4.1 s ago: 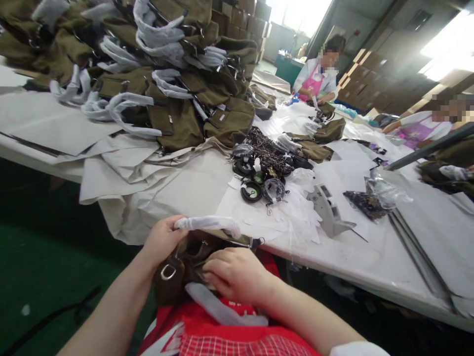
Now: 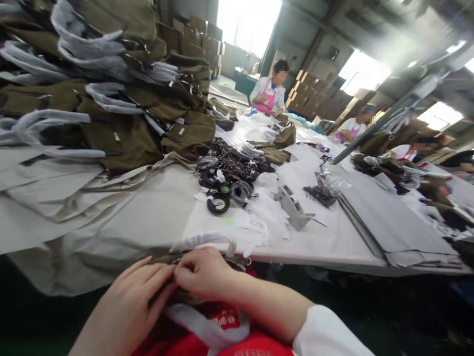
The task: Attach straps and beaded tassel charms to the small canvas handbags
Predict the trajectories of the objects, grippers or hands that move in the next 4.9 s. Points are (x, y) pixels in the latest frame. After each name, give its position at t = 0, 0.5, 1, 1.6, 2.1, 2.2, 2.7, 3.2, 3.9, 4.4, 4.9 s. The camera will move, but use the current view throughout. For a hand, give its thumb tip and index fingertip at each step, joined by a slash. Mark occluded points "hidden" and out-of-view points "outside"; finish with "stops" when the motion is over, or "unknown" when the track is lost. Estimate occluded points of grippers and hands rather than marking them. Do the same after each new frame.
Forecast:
olive canvas handbag: (189, 287) (197, 294) (224, 283) (227, 280) (233, 284) (234, 284) (228, 283) (228, 285) (227, 284) (218, 283) (221, 282)
white wrapping strip: hidden hidden hidden (269, 217) (275, 213) (276, 213) (276, 220) (275, 223) (276, 222) (270, 222) (270, 228)
right hand: (177, 274)/(179, 284) (189, 268)/(174, 255) unknown

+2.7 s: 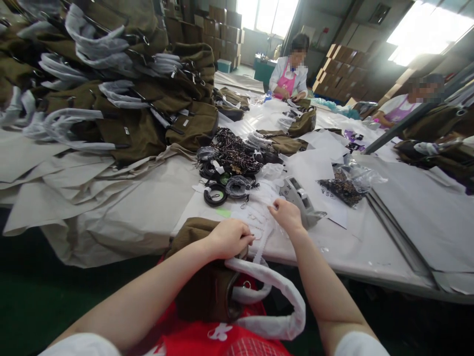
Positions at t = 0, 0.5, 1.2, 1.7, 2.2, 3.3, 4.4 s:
olive canvas handbag: (206, 280) (207, 282) (207, 280) (196, 279) (195, 279) (187, 268) (167, 296)
white wrapping strip: (268, 218) (264, 221) (266, 220) (261, 219) (260, 225) hidden hidden
left hand: (254, 239)/(249, 247) (260, 246)/(258, 254) (258, 241)/(251, 251) (236, 233)/(235, 244) (230, 234)/(229, 246) (202, 245)/(204, 259) (175, 266)/(179, 283)
right hand: (270, 207)/(274, 209) (264, 205)/(269, 209) (265, 205)/(270, 207) (264, 200)/(271, 207) (274, 199)/(280, 203) (192, 227)/(192, 217) (206, 227)/(207, 238)

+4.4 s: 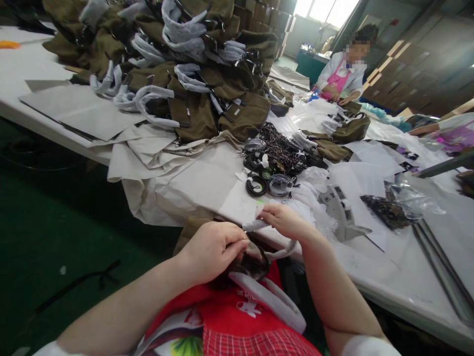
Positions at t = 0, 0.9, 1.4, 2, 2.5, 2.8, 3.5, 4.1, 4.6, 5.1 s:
olive canvas handbag: (233, 261) (233, 246) (230, 238) (208, 248) (208, 247) (208, 249) (206, 244) (220, 245) stops
coiled black strap: (256, 186) (256, 186) (256, 186) (256, 186) (256, 186) (256, 186) (256, 186) (255, 180) (237, 198) (238, 198)
left hand: (248, 239)/(246, 254) (226, 222)/(228, 231) (225, 214)/(227, 219) (220, 213)/(224, 221) (220, 213)/(224, 221) (218, 224)/(225, 224) (224, 203)/(223, 209) (256, 191)/(259, 192) (224, 190)/(224, 194) (221, 209)/(225, 206)
right hand: (262, 213)/(259, 222) (276, 219)/(277, 223) (291, 211)/(283, 215) (229, 232)/(227, 244) (227, 232)/(224, 244) (226, 230)/(222, 241) (223, 227)/(215, 231) (242, 230)/(232, 237) (242, 221)/(240, 229) (230, 217)/(230, 221)

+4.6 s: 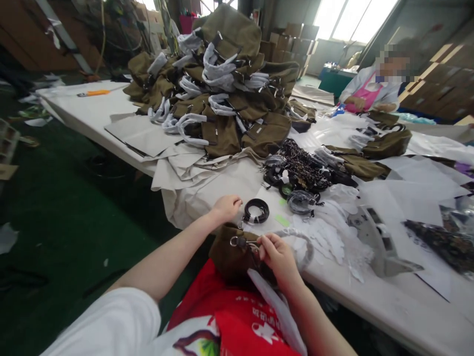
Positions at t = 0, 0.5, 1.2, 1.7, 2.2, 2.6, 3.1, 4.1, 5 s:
olive canvas handbag: (237, 257) (236, 260) (232, 255) (232, 253) (233, 257) (234, 258) (239, 259) (247, 257) (249, 255)
coiled black strap: (256, 212) (257, 212) (256, 212) (247, 217) (246, 216) (246, 217) (246, 217) (248, 216) (245, 213)
beaded tassel charm: hidden hidden hidden hidden hidden hidden hidden (345, 149) (284, 208)
left hand: (244, 203)/(244, 207) (240, 221)/(244, 219) (241, 223)/(245, 220) (248, 213)/(249, 211) (253, 233)/(253, 237) (256, 235)/(253, 242) (254, 233)/(251, 242) (251, 217)/(254, 210) (267, 225)/(272, 225)
right hand: (261, 235)/(258, 244) (249, 230)/(249, 234) (245, 226)/(245, 231) (248, 238)/(252, 237) (256, 241)/(251, 238) (257, 242)/(249, 238) (252, 239)/(250, 245) (348, 150)/(336, 157) (289, 207)/(282, 212)

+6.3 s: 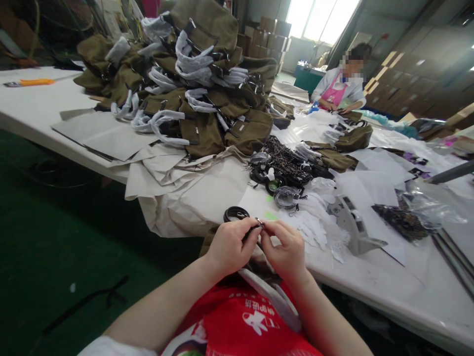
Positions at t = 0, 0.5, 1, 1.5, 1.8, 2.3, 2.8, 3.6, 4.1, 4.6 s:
olive canvas handbag: (248, 265) (248, 265) (248, 265) (248, 265) (254, 272) (259, 259) (242, 244) (242, 255) stops
beaded tassel charm: (256, 227) (257, 231) (262, 246) (283, 269) (340, 275) (371, 316) (278, 276) (274, 261) stops
left hand: (259, 232)/(261, 227) (258, 228)/(261, 222) (271, 225)/(272, 225) (290, 232)/(290, 232) (335, 353)/(334, 326) (261, 210)/(258, 211) (284, 245)/(293, 234) (269, 232)/(256, 234) stops
right hand: (264, 232)/(258, 226) (266, 230)/(261, 230) (282, 232)/(277, 223) (298, 241)/(289, 245) (354, 249)/(347, 256) (366, 291)/(367, 307) (272, 249)/(271, 252) (275, 244)/(272, 245) stops

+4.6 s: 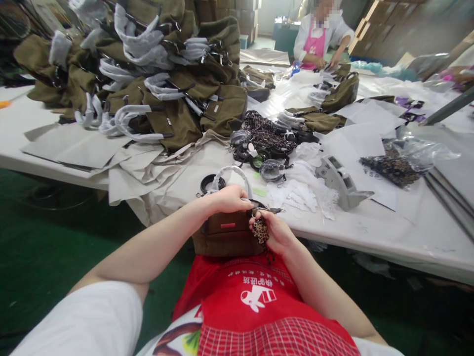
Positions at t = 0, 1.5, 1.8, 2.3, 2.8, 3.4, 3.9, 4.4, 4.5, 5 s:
olive canvas handbag: (226, 232) (229, 233) (228, 235) (228, 236) (216, 215) (225, 218) (226, 186) (216, 184) (206, 173) hidden
beaded tassel charm: (260, 229) (257, 209) (255, 209) (259, 225) (254, 218) (246, 209) hidden hidden hidden hidden
olive canvas handbag: (175, 126) (175, 126) (175, 126) (175, 126) (175, 126) (175, 126) (175, 119) (174, 111) (156, 85) (231, 144)
left hand: (253, 207)/(241, 210) (254, 206)/(246, 213) (253, 206)/(246, 213) (253, 204)/(244, 212) (237, 205)/(236, 196) (175, 195)/(177, 191) unknown
right hand: (260, 212)/(259, 217) (256, 209)/(255, 215) (253, 214)/(251, 220) (268, 208)/(268, 197) (234, 230)/(237, 227) (237, 202)/(242, 205) (243, 188)/(242, 175) (234, 186)/(223, 178) (224, 176)/(213, 168) (227, 195)/(223, 202)

